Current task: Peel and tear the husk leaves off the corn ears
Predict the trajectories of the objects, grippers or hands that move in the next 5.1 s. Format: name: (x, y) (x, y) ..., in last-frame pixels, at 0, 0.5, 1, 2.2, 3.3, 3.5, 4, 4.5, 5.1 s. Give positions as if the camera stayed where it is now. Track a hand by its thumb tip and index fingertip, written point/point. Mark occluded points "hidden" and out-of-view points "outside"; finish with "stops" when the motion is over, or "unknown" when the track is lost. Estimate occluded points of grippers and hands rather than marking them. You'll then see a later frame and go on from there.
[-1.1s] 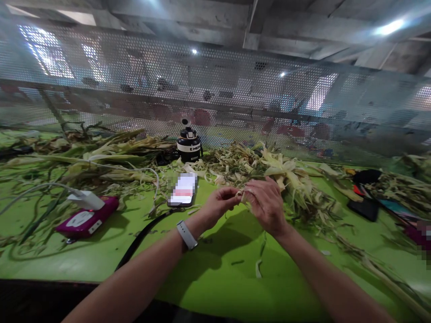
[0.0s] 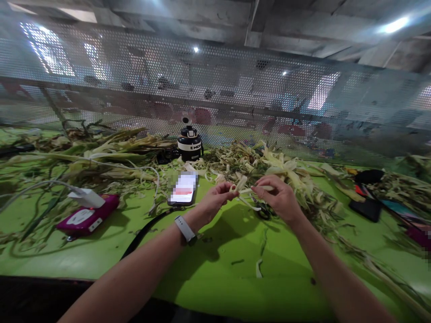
pale corn husk bundle: (238, 189) (240, 191) (238, 193) (244, 198) (252, 212) (252, 210) (248, 207) (247, 203) (238, 192)
left hand: (240, 195)/(236, 191) (245, 200)/(236, 194) (245, 198)/(235, 194) (241, 203)/(241, 202) (256, 218)/(254, 220) (256, 219)/(254, 223) (253, 212)/(251, 212) (252, 203)/(249, 212) (245, 196)/(242, 196)
right hand: (253, 189)/(256, 191) (250, 186)/(249, 189) (242, 196)/(240, 193) (246, 197)/(247, 193) (248, 189)/(249, 199) (244, 196)/(249, 202) (252, 183)/(248, 195) (250, 187)/(251, 194) (247, 192)/(250, 198)

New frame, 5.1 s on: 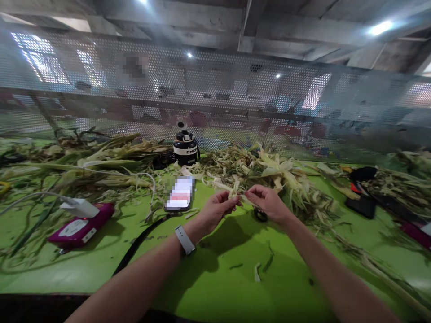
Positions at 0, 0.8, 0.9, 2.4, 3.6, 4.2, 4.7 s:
pale corn husk bundle: (235, 195) (233, 190) (232, 190) (240, 212) (236, 193) (234, 190) (230, 190)
left hand: (241, 199)/(239, 198) (238, 193)/(236, 195) (237, 192)/(237, 194) (250, 214)/(252, 222) (236, 191)/(238, 193) (237, 193)/(237, 189) (236, 190)/(234, 190)
right hand: (244, 194)/(247, 200) (232, 207)/(237, 217) (231, 208)/(236, 219) (237, 201)/(232, 205) (251, 195)/(252, 204) (230, 206)/(229, 212) (241, 194)/(241, 206)

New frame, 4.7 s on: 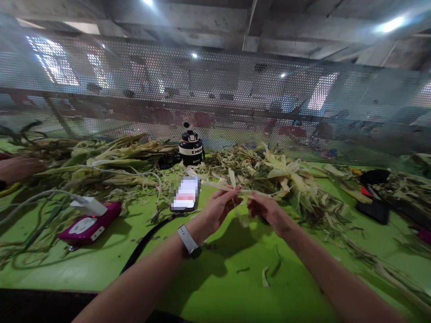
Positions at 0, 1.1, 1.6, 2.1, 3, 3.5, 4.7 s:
pale corn husk bundle: (237, 191) (241, 197) (241, 198) (247, 203) (244, 204) (242, 201) (238, 197)
left hand: (243, 192)/(241, 192) (246, 197)/(241, 203) (253, 206)/(250, 215) (253, 210)/(253, 211) (252, 202)/(247, 203) (250, 201)/(244, 207) (242, 197)/(240, 200)
right hand: (248, 196)/(247, 208) (256, 190)/(258, 202) (250, 192)/(244, 195) (256, 190)/(253, 195) (247, 212)/(246, 216) (244, 214)/(249, 220) (262, 270)/(265, 271)

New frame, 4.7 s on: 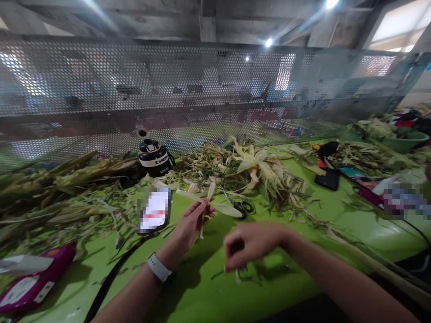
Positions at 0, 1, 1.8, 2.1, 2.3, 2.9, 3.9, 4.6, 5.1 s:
pale corn husk bundle: (207, 203) (207, 204) (223, 187) (210, 203) (205, 206) (202, 202) (219, 206) (219, 208) (210, 201)
thin green husk strip: (249, 262) (217, 206) (212, 192) (215, 205) (211, 208) (212, 207) hidden hidden hidden
left hand: (209, 202)/(210, 204) (210, 204)/(212, 206) (205, 202)/(209, 202) (217, 206)/(221, 207) (207, 202)/(209, 204) (205, 209)/(208, 214) (218, 212)/(217, 208) (223, 216)/(219, 212) (213, 206)/(207, 205)
right hand: (229, 273)/(234, 271) (219, 210)/(228, 216) (227, 194)/(228, 198) (215, 210)/(215, 213) (214, 216)/(214, 215) (218, 212)/(219, 214) (224, 202)/(225, 205) (224, 201)/(226, 205) (221, 207)/(220, 194)

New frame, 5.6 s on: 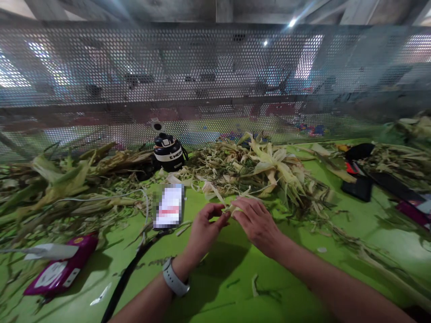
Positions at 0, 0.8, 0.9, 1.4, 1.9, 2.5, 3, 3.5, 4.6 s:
left hand: (232, 214)/(227, 209) (232, 222)/(239, 215) (232, 223)/(240, 216) (234, 218)/(235, 211) (229, 210)/(227, 205) (237, 220)/(234, 209) (237, 222)/(235, 211) (228, 210)/(226, 206) (236, 219)/(233, 212)
right hand: (237, 217)/(232, 215) (236, 215)/(235, 219) (235, 215)/(235, 219) (236, 209)/(239, 208) (228, 225)/(231, 228) (235, 212)/(236, 215) (237, 210)/(237, 212) (232, 216)/(235, 204) (238, 210)/(239, 214)

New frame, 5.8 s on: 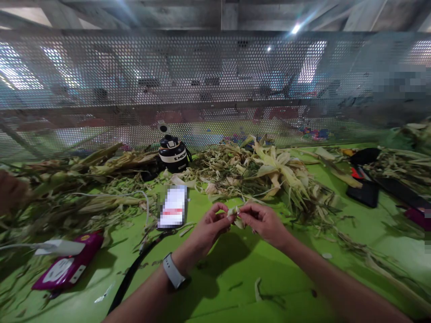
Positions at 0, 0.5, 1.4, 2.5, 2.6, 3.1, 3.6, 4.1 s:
pale corn husk bundle: (234, 214) (235, 217) (236, 219) (246, 232) (245, 232) (246, 234) (240, 214) (241, 213)
left hand: (237, 220)/(228, 215) (237, 220)/(229, 215) (241, 224)/(235, 225) (249, 239)/(249, 241) (247, 235)/(247, 237) (247, 237)/(245, 243) (240, 219)/(235, 218) (240, 219)/(238, 214)
right hand: (238, 216)/(236, 216) (239, 218)/(241, 221) (241, 219)/(243, 213) (247, 198)/(250, 207) (248, 199)/(249, 212) (241, 215)/(247, 222) (237, 215)/(237, 214) (237, 222)/(236, 219)

